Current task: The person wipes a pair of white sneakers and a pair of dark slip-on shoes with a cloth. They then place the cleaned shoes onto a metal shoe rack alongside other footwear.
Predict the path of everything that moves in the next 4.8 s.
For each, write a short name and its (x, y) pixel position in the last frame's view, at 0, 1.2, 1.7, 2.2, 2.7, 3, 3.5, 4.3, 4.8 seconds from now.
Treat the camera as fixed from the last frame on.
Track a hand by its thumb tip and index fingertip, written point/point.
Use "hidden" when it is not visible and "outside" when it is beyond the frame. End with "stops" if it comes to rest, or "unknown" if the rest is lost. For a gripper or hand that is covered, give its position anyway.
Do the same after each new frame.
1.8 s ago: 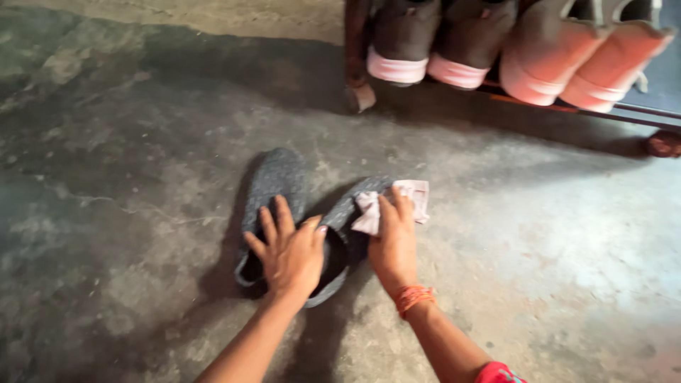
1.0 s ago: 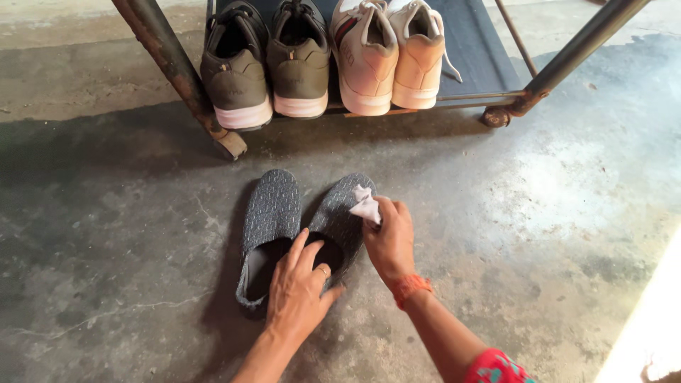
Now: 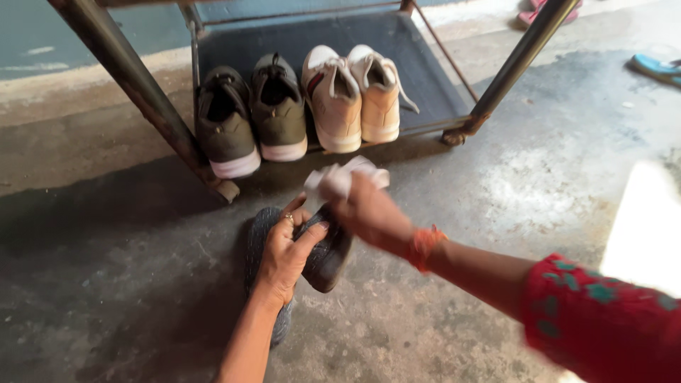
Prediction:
dark grey slip-on shoe: (330, 243) (333, 172) (326, 222) (325, 240) (329, 244) (335, 244) (345, 261) (367, 248) (357, 239)
pale pink cloth: (345, 179) (324, 194) (308, 191) (336, 216) (357, 224) (373, 219) (331, 221) (368, 206) (371, 213)
left hand: (323, 227)/(321, 224) (314, 183)/(325, 174) (325, 206)/(321, 193) (324, 204)/(309, 219) (323, 242)/(308, 263) (319, 244)/(308, 271) (361, 289)/(329, 250) (344, 304)/(371, 247) (350, 283)/(342, 220)
right hand: (333, 204)/(335, 188) (362, 214)/(350, 170) (347, 204)/(344, 179) (354, 224)/(345, 212) (371, 227)/(366, 215) (387, 221)/(383, 213) (372, 235)/(356, 223) (379, 209)/(370, 197) (382, 223)/(374, 222)

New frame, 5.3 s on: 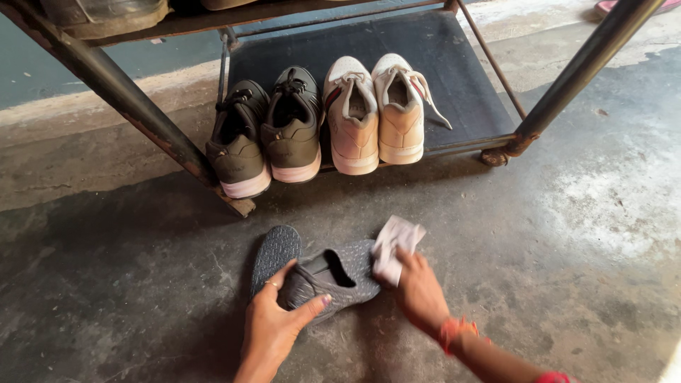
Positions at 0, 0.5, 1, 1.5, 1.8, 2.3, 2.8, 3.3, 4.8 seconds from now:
dark grey slip-on shoe: (335, 281) (331, 287) (333, 296) (356, 294) (366, 263) (477, 205) (500, 124) (490, 105) (479, 105)
pale pink cloth: (396, 247) (390, 247) (384, 253) (428, 241) (445, 283) (455, 294) (455, 294) (455, 294) (339, 237)
left hand: (329, 295)/(293, 259) (321, 285)/(314, 284) (323, 289)/(327, 298) (330, 306)/(331, 298) (349, 291)/(334, 280) (503, 283)/(446, 225) (498, 191)/(464, 146) (498, 172)/(473, 144) (302, 266)/(278, 233)
right hand: (400, 276)/(377, 262) (386, 277)/(377, 257) (377, 288)/(366, 269) (430, 258)/(423, 245) (423, 281)/(453, 257) (484, 223)/(474, 222) (521, 131)/(499, 143) (498, 154)/(517, 152) (326, 270)/(321, 238)

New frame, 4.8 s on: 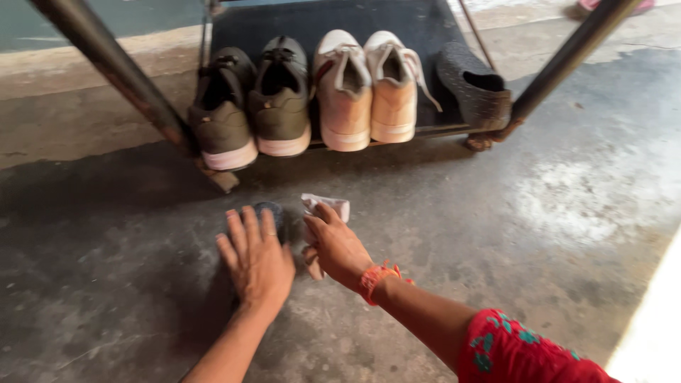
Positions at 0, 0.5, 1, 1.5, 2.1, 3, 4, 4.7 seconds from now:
dark grey slip-on shoe: (266, 221) (314, 293) (347, 279) (363, 267) (373, 266) (386, 249) (377, 226) (363, 234)
pale pink cloth: (322, 218) (326, 220) (362, 217) (413, 218) (390, 205) (434, 229) (354, 220) (428, 181)
left hand: (287, 245)/(263, 211) (322, 273)/(310, 246) (330, 278)/(307, 253) (352, 317)/(310, 267) (340, 282)/(341, 239) (345, 287)/(342, 234) (357, 249)/(354, 277) (369, 244)/(329, 236)
right hand: (312, 249)/(307, 217) (313, 244)/(307, 218) (364, 250)/(350, 232) (400, 232)/(410, 221) (385, 234)/(386, 223) (435, 240)/(448, 229) (384, 277)/(375, 253) (442, 206)/(437, 198)

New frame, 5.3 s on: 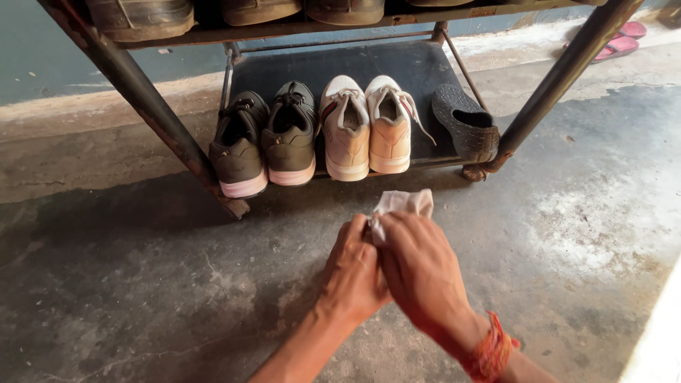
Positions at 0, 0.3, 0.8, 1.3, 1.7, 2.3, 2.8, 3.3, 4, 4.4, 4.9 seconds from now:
dark grey slip-on shoe: (375, 243) (397, 275) (359, 264) (353, 266) (337, 271) (324, 269) (343, 268) (353, 253) (433, 206) (472, 153) (460, 140)
pale pink cloth: (400, 209) (388, 225) (390, 225) (396, 235) (388, 250) (353, 246) (394, 225) (364, 254) (399, 270) stops
left hand: (407, 281)/(389, 250) (394, 314)/(390, 238) (337, 299)/(353, 246) (332, 273)/(329, 256) (321, 267)/(303, 256) (320, 266)/(317, 284) (316, 275)/(320, 303) (321, 270)/(330, 297) (419, 250)/(393, 241) (491, 207)/(455, 187) (493, 179)/(442, 150)
right hand: (383, 238)/(384, 221) (389, 222)/(379, 228) (389, 232)/(381, 224) (392, 248)/(392, 229) (390, 287)/(371, 260) (349, 290)/(339, 258) (392, 244)/(388, 218) (376, 272)/(369, 244) (469, 238)/(455, 252) (484, 177)/(470, 191) (480, 149)/(473, 167)

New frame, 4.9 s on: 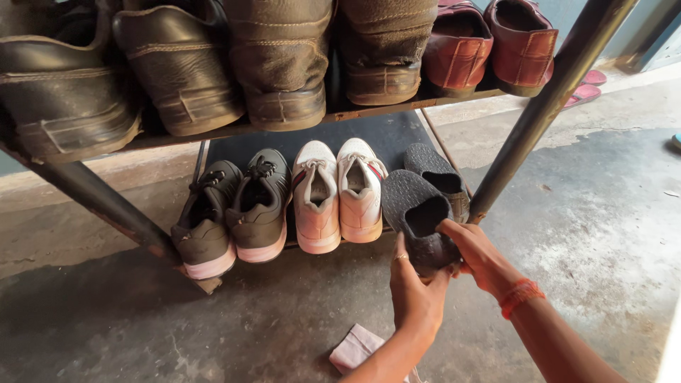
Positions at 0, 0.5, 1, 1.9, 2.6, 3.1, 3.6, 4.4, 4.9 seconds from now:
dark grey slip-on shoe: (441, 177) (435, 171) (439, 184) (442, 178) (442, 178) (442, 180) (443, 180) (444, 182) (441, 191)
dark grey slip-on shoe: (419, 218) (409, 191) (406, 187) (406, 179) (406, 180) (406, 180) (410, 188) (408, 204) (411, 216)
left hand: (451, 264)/(400, 231) (430, 232)/(407, 203) (419, 227)/(403, 197) (417, 230)/(430, 191) (423, 231)/(434, 206) (411, 229)/(411, 193) (415, 234)/(415, 216) (421, 241)/(404, 230) (415, 255)/(415, 243)
right hand: (440, 225)/(435, 242) (448, 205)/(448, 182) (447, 206)/(448, 198) (439, 231)/(447, 187) (448, 221)/(446, 186) (450, 221)/(446, 190) (454, 223)/(447, 193) (441, 225)/(449, 213) (422, 235)/(418, 246)

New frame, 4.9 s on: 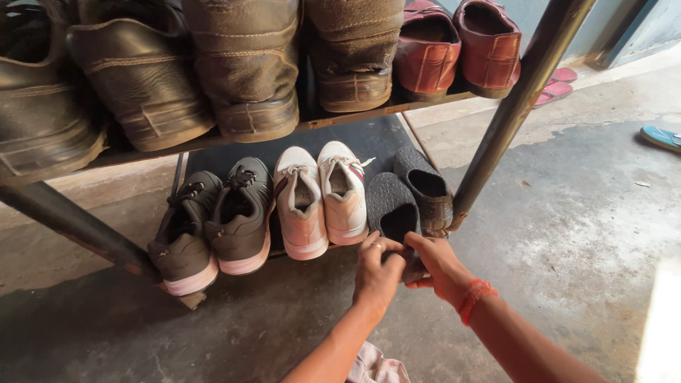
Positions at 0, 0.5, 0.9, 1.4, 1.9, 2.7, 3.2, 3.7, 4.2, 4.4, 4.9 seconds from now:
dark grey slip-on shoe: (395, 218) (381, 249) (334, 288) (327, 311) (308, 339) (314, 341) (313, 331) (312, 321) (294, 320) stops
pale pink cloth: (377, 367) (377, 367) (385, 340) (402, 286) (323, 323) (345, 333) (363, 364) (328, 370) outside outside (277, 336)
left hand: (400, 257)/(400, 245) (358, 266)/(344, 252) (307, 298)/(303, 261) (299, 333)/(302, 284) (290, 325)/(299, 286) (301, 339)/(322, 303) (321, 353)/(290, 288) (326, 358)/(311, 293) (317, 350)/(303, 290) (319, 346)/(305, 295) (318, 350)/(301, 292)
right hand: (407, 237)/(403, 247) (397, 320)/(398, 297) (400, 356)/(393, 335) (392, 286)/(395, 264) (333, 320)/(342, 291) (331, 355)/(343, 332) (350, 363)/(362, 331) (301, 308)/(295, 287) (283, 330)/(272, 295) (289, 311)/(297, 291) (291, 351)/(276, 307)

